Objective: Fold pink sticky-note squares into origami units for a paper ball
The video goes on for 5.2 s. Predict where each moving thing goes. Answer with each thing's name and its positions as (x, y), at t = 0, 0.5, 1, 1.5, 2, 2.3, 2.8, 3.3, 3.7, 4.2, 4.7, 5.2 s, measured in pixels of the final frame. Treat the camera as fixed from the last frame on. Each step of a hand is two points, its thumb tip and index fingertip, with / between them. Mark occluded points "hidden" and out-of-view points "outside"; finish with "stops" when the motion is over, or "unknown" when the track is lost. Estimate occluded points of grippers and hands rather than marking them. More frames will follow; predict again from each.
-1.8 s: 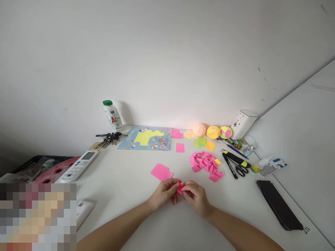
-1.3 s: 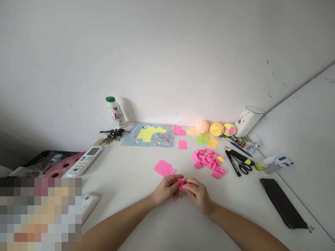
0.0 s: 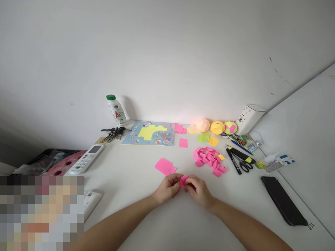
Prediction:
left hand: (184, 183)/(186, 181) (183, 184)/(186, 182) (181, 180)/(184, 179) (183, 181)/(186, 179) (184, 183)/(186, 178) (185, 186)/(186, 177) (186, 187)/(186, 181) (186, 182)/(183, 187) (185, 182)/(182, 189) (186, 184)/(179, 190) (185, 184)/(180, 190) (184, 182)/(184, 184)

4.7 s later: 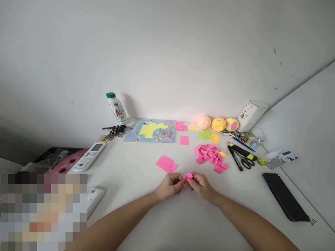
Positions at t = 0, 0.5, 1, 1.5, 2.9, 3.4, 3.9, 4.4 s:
left hand: (186, 181)/(182, 187) (186, 179)/(186, 180) (184, 175)/(186, 179) (185, 178)/(186, 173) (186, 180)/(184, 183) (187, 181)/(184, 184) (187, 179)/(183, 184) (186, 180)/(185, 179)
right hand: (188, 179)/(188, 183) (185, 184)/(192, 189) (190, 182)/(184, 184) (189, 183)/(184, 184) (188, 179)/(192, 176) (188, 182)/(192, 176) (189, 178)/(189, 174) (189, 178)/(186, 177)

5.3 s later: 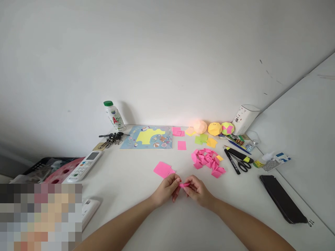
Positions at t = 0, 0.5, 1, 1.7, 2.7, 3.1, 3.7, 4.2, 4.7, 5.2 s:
folded pink origami unit: (184, 185) (183, 185) (184, 183) (206, 165) hidden hidden hidden hidden hidden hidden
pink sticky-note square: (163, 169) (163, 169) (163, 169) (163, 169) (163, 169) (166, 172) (165, 170) (164, 169) (164, 170) (181, 184)
left hand: (181, 178)/(179, 184) (181, 180)/(180, 183) (182, 179)/(181, 184) (183, 191)/(185, 195) (171, 175)/(165, 165) (169, 174)/(168, 170) (168, 173)/(171, 175) (167, 173)/(168, 180) (165, 173)/(167, 178) (179, 186)/(183, 185)
right hand: (185, 188)/(186, 186) (187, 185)/(184, 184) (188, 181)/(186, 185) (208, 168)/(204, 165) (195, 179)/(190, 182) (195, 179)/(190, 182) (196, 179)/(190, 182) (196, 180)/(190, 182) (196, 179)/(190, 182) (191, 185)/(189, 176)

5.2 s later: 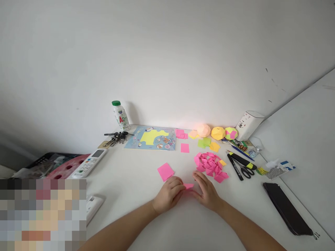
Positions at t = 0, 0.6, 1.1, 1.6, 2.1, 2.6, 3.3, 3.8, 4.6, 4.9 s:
left hand: (182, 189)/(186, 188) (182, 188)/(184, 181) (185, 184)/(184, 189) (187, 187)/(189, 194) (187, 188)/(188, 194) stops
right hand: (193, 189)/(192, 179) (196, 181)/(194, 184) (193, 197)/(188, 190) (190, 192)/(192, 195) (190, 188)/(190, 190) stops

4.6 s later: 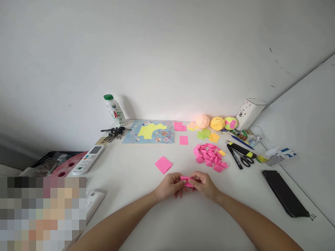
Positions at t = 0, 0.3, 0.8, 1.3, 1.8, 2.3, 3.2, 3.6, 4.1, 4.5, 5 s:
pink sticky-note square: (187, 181) (187, 182) (187, 182) (188, 182) (188, 182) (186, 180) (187, 180) (190, 182) (182, 174) (187, 179) (186, 177)
left hand: (188, 180)/(185, 184) (187, 179)/(186, 185) (187, 179)/(185, 186) (188, 178)/(185, 186) (188, 179)/(186, 186) (185, 178)/(185, 184) (186, 178)/(185, 184) (186, 182)/(188, 187) (180, 175)/(182, 180) (185, 178)/(185, 185) (184, 175)/(184, 181)

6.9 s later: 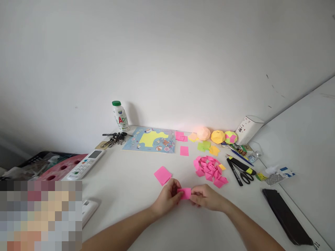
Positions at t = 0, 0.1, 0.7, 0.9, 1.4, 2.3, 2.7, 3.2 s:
yellow-orange origami ball: (218, 137) (218, 137) (218, 135) (215, 137) (181, 196) (178, 192) stops
black scissors: (243, 174) (243, 174) (243, 174) (243, 174) (243, 174) (241, 173) (222, 192) (207, 200)
left hand: (184, 192)/(180, 191) (182, 194)/(182, 196) (181, 193)/(186, 196) (181, 189)/(185, 187) (171, 191)/(187, 187) (168, 174)/(188, 184) stops
right hand: (192, 192)/(193, 196) (201, 170)/(200, 169) (213, 140)/(221, 131) (212, 143)/(221, 132) (188, 216)/(180, 178) (249, 180)/(244, 172) (236, 209)/(222, 192) (219, 197)/(220, 198)

